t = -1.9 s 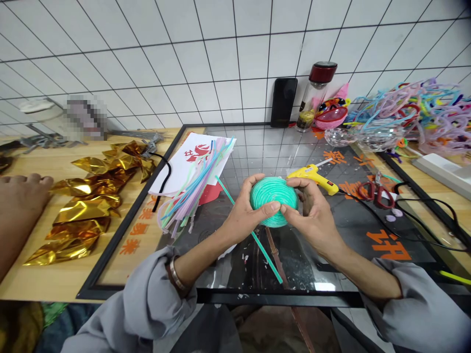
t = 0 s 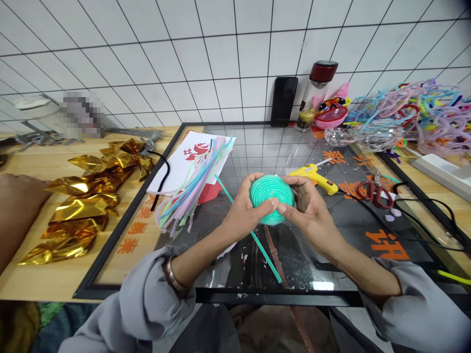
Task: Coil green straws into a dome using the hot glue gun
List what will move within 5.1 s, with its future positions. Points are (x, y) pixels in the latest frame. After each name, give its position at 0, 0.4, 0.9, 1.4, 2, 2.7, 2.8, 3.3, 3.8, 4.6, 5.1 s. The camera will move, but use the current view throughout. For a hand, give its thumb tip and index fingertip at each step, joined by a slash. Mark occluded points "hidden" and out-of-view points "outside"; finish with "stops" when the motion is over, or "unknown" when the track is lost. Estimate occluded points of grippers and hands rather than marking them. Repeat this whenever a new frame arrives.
left hand: (278, 200)/(263, 179) (279, 202)/(265, 179) (282, 204)/(267, 180) (279, 201)/(265, 179) (276, 196)/(261, 177) (272, 192)/(257, 176) (273, 194)/(257, 176) (273, 198)/(262, 179) (275, 200)/(263, 180) (273, 198)/(261, 179) (272, 197)/(261, 178)
right hand: (276, 204)/(286, 184) (276, 205)/(295, 188) (276, 204)/(296, 189) (276, 207)/(294, 189) (278, 200)/(291, 181) unknown

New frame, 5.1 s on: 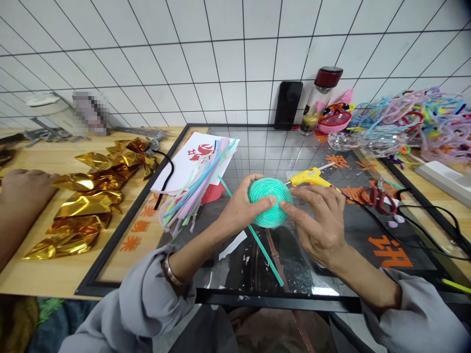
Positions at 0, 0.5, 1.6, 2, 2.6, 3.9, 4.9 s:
left hand: (275, 199)/(264, 181) (274, 198)/(262, 180) (281, 209)/(266, 180) (275, 202)/(263, 183) (263, 188)/(259, 180) (260, 183)/(258, 177) (259, 185)/(258, 176)
right hand: (299, 209)/(281, 206) (302, 210)/(284, 207) (301, 209)/(279, 202) (301, 209)/(282, 196) (290, 210)/(271, 198) (289, 206)/(268, 192) (286, 200)/(270, 189)

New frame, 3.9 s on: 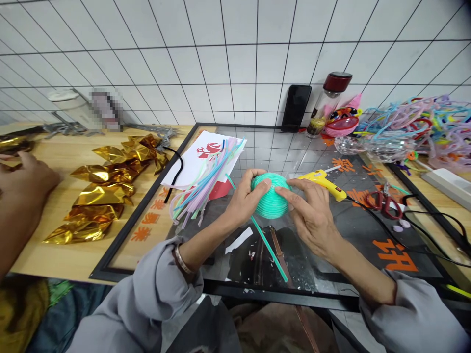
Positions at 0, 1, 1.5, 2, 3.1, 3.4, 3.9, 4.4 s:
green coiled dome on clear ball: (271, 195) (271, 196) (271, 192) (271, 191) (296, 179) (277, 192) (278, 193) (274, 186)
left hand: (268, 181)/(266, 176) (267, 184)/(266, 175) (265, 179)/(263, 174) (250, 167)/(261, 172) (258, 168)/(268, 171) (253, 167)/(278, 181) (263, 174)/(278, 183) (252, 165)/(270, 171)
right hand: (296, 205)/(276, 190) (293, 199)/(278, 187) (285, 198)/(278, 178) (265, 212)/(277, 172) (306, 184)/(302, 165) (275, 226)/(288, 179) (282, 228)/(283, 180) (280, 218)/(287, 175)

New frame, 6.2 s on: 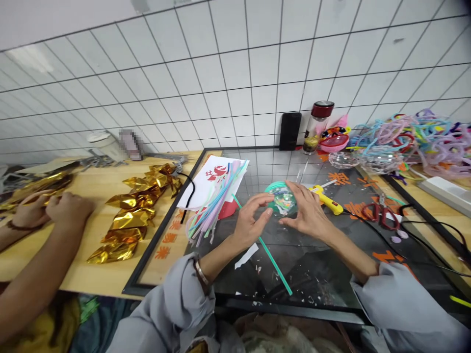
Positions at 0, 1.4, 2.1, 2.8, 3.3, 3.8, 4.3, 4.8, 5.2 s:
green coiled dome on clear ball: (281, 199) (278, 179) (285, 170) stops
single green pipe cleaner: (264, 246) (264, 246) (264, 246) (264, 249) (274, 206) (279, 195) (298, 205) stops
left hand: (270, 208)/(275, 201) (261, 198)/(259, 185) (261, 201)/(262, 190) (243, 219)/(249, 217) (257, 205)/(259, 207) (246, 193)/(249, 188) (228, 192)/(234, 185) (243, 190)/(250, 188) (244, 190)/(251, 187)
right hand: (277, 217)/(283, 181) (277, 190)/(284, 162) (328, 200)/(320, 189) (323, 196)/(321, 187) (289, 216)/(290, 219) (307, 206)/(307, 211) (288, 209)/(283, 208) (262, 173)/(260, 176) (267, 174)/(262, 176)

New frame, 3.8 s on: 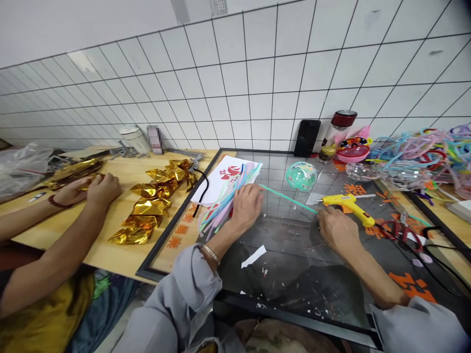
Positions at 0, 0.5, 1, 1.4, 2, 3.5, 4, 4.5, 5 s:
green coiled dome on clear ball: (302, 176) (302, 176) (302, 176) (302, 176) (302, 176) (300, 174) (309, 169) (298, 178) (306, 198)
single green pipe cleaner: (292, 200) (313, 214) stops
yellow hot glue gun: (348, 204) (348, 204) (348, 204) (348, 204) (348, 204) (348, 204) (348, 204) (345, 202) (339, 193)
single pale pink pipe cleaner: hidden hidden hidden hidden (270, 177) (318, 235) (350, 271) (384, 308) hidden
left hand: (258, 195)/(262, 190) (240, 192)/(246, 186) (256, 192)/(262, 191) (257, 192)/(264, 190) (257, 194)/(261, 182) (302, 183)/(286, 159) (317, 180)/(303, 161) (301, 188)/(286, 163) (305, 214)/(295, 185)
right hand: (320, 215)/(319, 220) (300, 216)/(294, 214) (276, 178)/(273, 180) (280, 179)/(275, 180) (281, 178)/(279, 180) (349, 187)/(359, 191) (322, 222)/(324, 222) (347, 210)/(360, 209) (348, 202)/(354, 203)

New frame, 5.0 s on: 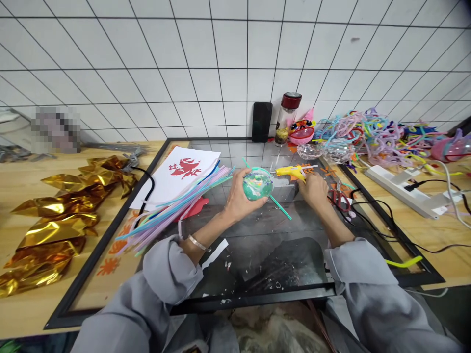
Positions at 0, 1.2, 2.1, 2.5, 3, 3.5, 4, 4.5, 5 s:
yellow hot glue gun: (292, 173) (294, 173) (294, 173) (294, 173) (294, 173) (318, 172) (307, 176) stops
single pale pink pipe cleaner: hidden hidden hidden hidden hidden hidden (308, 161) (249, 187) (254, 176)
red-handled scissors: (339, 199) (344, 175) (275, 193) (281, 187) (308, 176) hidden hidden hidden hidden
left hand: (264, 198)/(252, 171) (264, 201)/(252, 174) (258, 198)/(237, 172) (267, 202)/(249, 178) (267, 206)/(250, 177) (266, 207)/(250, 178) (258, 196)/(245, 176) (244, 195)/(253, 190) (225, 180)/(232, 175)
right hand: (300, 180)/(305, 180) (328, 173)/(323, 169) (274, 201)/(276, 190) (278, 193)/(276, 188) (299, 180)/(307, 181) (326, 182)/(331, 183) (310, 169)/(300, 167) (254, 195)/(250, 203) (269, 180)/(269, 185)

